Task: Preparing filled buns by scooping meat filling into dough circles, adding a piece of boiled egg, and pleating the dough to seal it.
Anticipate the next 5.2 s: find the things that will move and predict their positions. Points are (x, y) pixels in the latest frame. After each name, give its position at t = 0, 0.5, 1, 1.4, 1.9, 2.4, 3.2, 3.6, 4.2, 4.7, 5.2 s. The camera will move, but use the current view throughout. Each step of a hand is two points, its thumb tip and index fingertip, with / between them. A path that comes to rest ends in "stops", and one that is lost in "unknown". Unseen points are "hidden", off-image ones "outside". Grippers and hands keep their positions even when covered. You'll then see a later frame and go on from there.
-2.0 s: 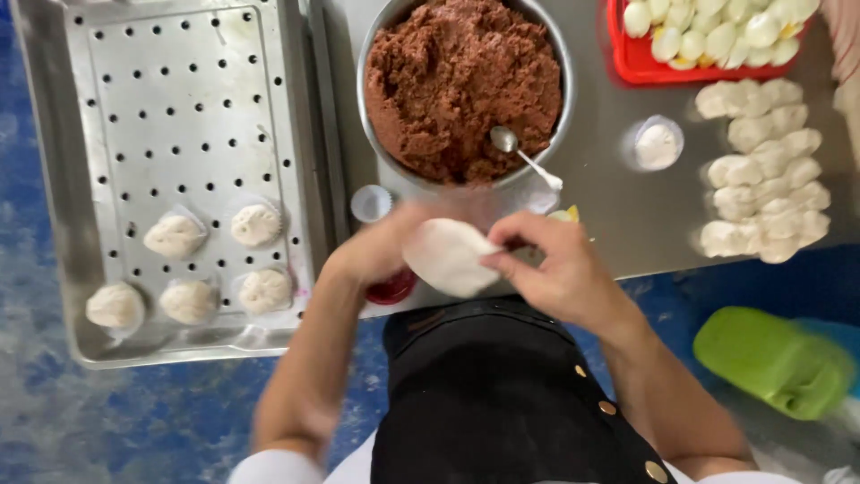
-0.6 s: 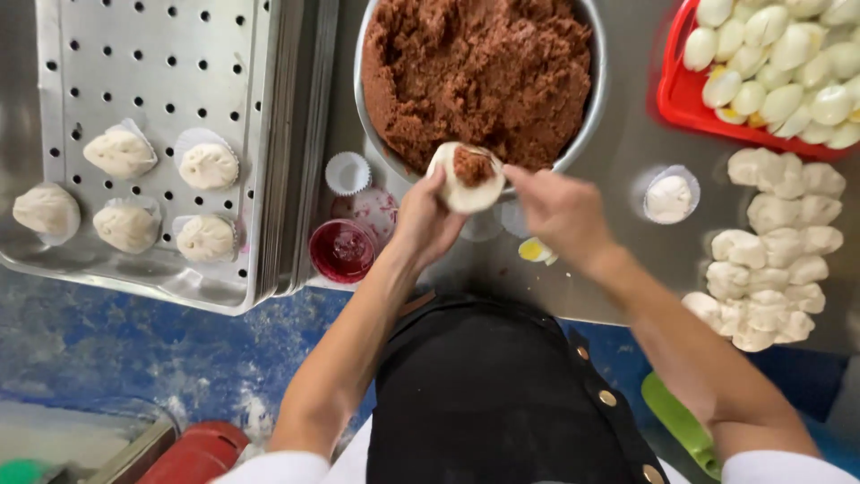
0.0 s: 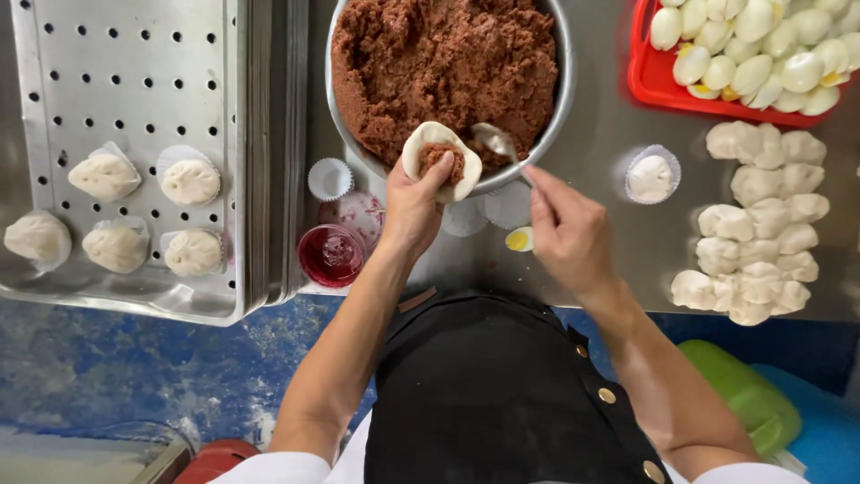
dough wrapper / filled bun: (441, 161) (447, 174) (446, 202) (475, 248) (495, 257) (509, 243) (526, 246) (518, 208) (533, 249) (541, 264) (535, 261)
metal spoon: (508, 152) (517, 157) (536, 176) stops
boiled egg wedge: (519, 239) (519, 239) (519, 239) (528, 252) (524, 253) (524, 248) (519, 244) (514, 215) (525, 250) (537, 264) (534, 258)
left hand: (448, 158)/(447, 139) (443, 168)/(448, 150) (439, 192)/(452, 179) (470, 235)/(482, 230) (499, 242)/(507, 245) (520, 246)/(525, 229) (529, 248)/(534, 216) (532, 227)/(518, 183) (540, 266)/(540, 223) (549, 278)/(559, 239) (541, 270)/(554, 245)
right hand: (533, 196)/(525, 169) (529, 187)/(521, 168) (580, 148)/(585, 136) (530, 255)/(532, 237) (528, 254)/(529, 246) (530, 262)/(535, 246) (553, 240)/(552, 226) (545, 244)/(553, 235) (569, 263)/(575, 244) (571, 274)/(584, 245) (556, 276)/(555, 239)

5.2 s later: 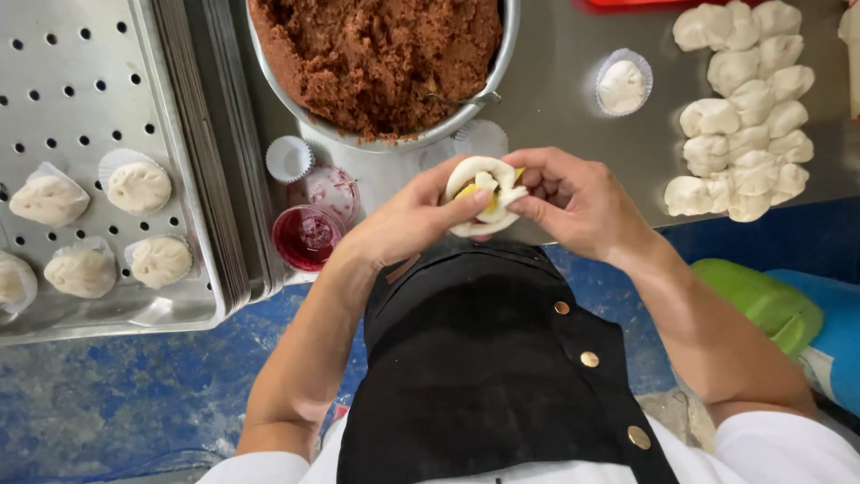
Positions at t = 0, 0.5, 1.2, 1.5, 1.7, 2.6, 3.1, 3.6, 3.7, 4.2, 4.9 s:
dough wrapper / filled bun: (484, 195) (481, 207) (479, 180) (470, 180) (454, 171) (471, 193) (464, 167) (468, 170) (469, 170) (460, 192) (498, 167)
boiled egg wedge: (477, 191) (474, 186) (469, 177) (466, 173) hidden hidden hidden hidden hidden hidden hidden
left hand: (488, 202)/(502, 173) (476, 212)/(499, 172) (465, 193)/(461, 117) (430, 193)/(452, 133) (423, 201)/(450, 137) (437, 154)/(493, 161) (417, 128)/(474, 136) (429, 134)/(488, 150) (433, 136)/(487, 148) (422, 123)/(488, 161) (414, 172)/(441, 176)
right hand: (510, 207)/(503, 167) (497, 215)/(488, 193) (485, 199)/(479, 175) (491, 187)/(489, 165) (486, 184)/(483, 158) (490, 204)/(492, 179) (486, 168)/(493, 157) (488, 179)/(489, 168) (492, 182)/(493, 171) (472, 220)/(464, 153) (484, 187)/(492, 148)

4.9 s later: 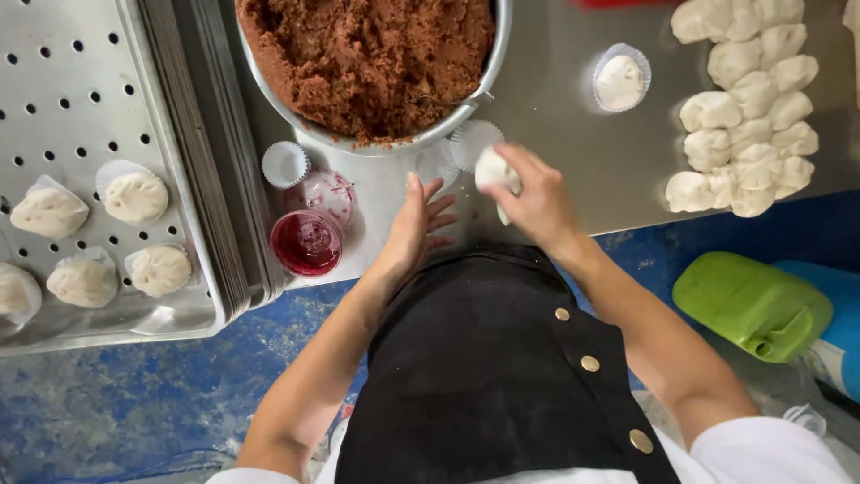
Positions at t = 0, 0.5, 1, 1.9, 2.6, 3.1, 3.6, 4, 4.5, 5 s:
dough wrapper / filled bun: (496, 171) (487, 182) (594, 152) stops
dough wrapper / filled bun: (688, 192) (688, 192) (688, 192) (462, 183) (435, 218) (424, 214) (399, 188) (397, 191) (408, 95) (345, 174)
metal spoon: (468, 101) (468, 101) (468, 101) hidden hidden (458, 106) (443, 106) (447, 117) (438, 96) (420, 125)
white paper bun liner: (476, 142) (480, 182) (594, 153) stops
left hand: (412, 179)/(441, 181) (445, 136)/(486, 143) (502, 114)/(491, 104) (419, 111)/(510, 31) (367, 107)/(434, 84) (413, 205)/(427, 194) (397, 183)/(398, 171) (390, 189)/(391, 174) (367, 91)/(397, 73) (312, 166)/(335, 150)
right hand: (483, 192)/(489, 152) (491, 188)/(482, 159) (620, 163)/(644, 132) (421, 179)/(529, 48) (449, 201)/(453, 177) (451, 106)/(476, 83) (449, 108)/(449, 106) (447, 113)/(442, 114) (455, 123)/(432, 102) (440, 121)/(440, 126)

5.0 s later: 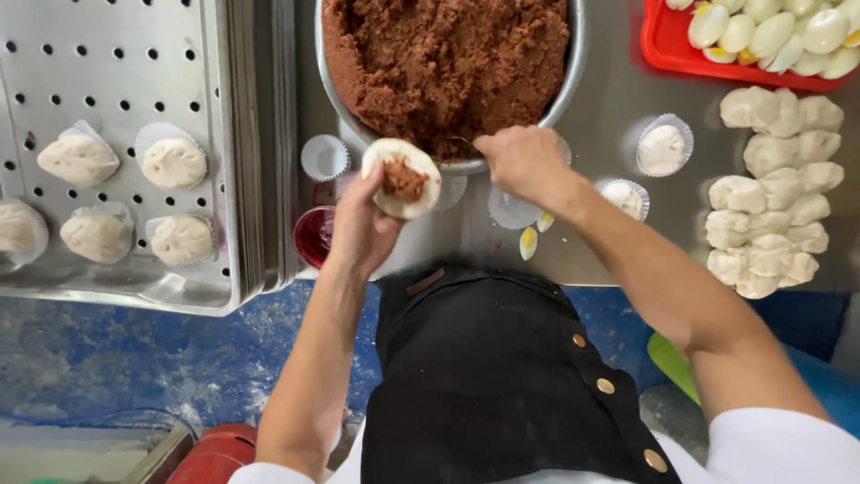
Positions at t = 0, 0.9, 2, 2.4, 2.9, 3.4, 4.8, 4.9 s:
dough wrapper / filled bun: (402, 177) (423, 141) (476, 207) (494, 209) (494, 206) (502, 216) (522, 239) (517, 235)
metal spoon: (466, 142) (499, 136) (515, 127) stops
boiled egg wedge: (546, 221) hidden (544, 214) (552, 203) (502, 208) (495, 216) (506, 237) (506, 229)
left hand: (378, 164)/(399, 152) (407, 127)/(422, 114) (481, 222)/(481, 187) (492, 210)/(502, 183) (502, 214)/(498, 181) (516, 234)/(510, 192) (533, 258)/(537, 212) (533, 248)/(537, 206)
right hand: (500, 147)/(495, 151) (526, 185)/(517, 155) (540, 220)/(557, 209) (559, 220)/(561, 201) (518, 244)/(522, 226) (539, 250)/(536, 231) (560, 255)/(562, 226) (553, 252)/(559, 228)

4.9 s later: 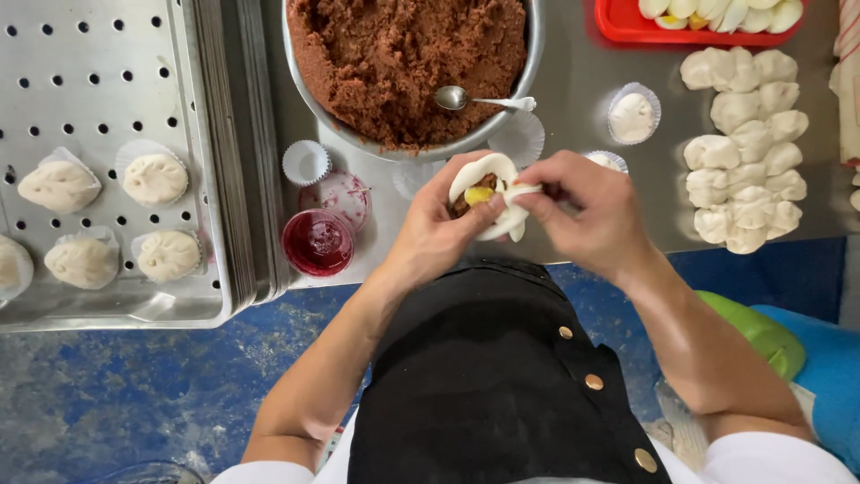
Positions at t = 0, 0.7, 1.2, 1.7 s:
dough wrapper / filled bun: (488, 196) (482, 181) (479, 180) (478, 168)
boiled egg wedge: (478, 195) (489, 181) hidden hidden
left hand: (501, 203)/(501, 162) (479, 188)/(473, 135) (476, 183)/(480, 139) (471, 182)/(461, 118)
right hand: (520, 203)/(522, 179) (504, 196)/(509, 175) (491, 197)/(494, 171) (488, 196)/(486, 167)

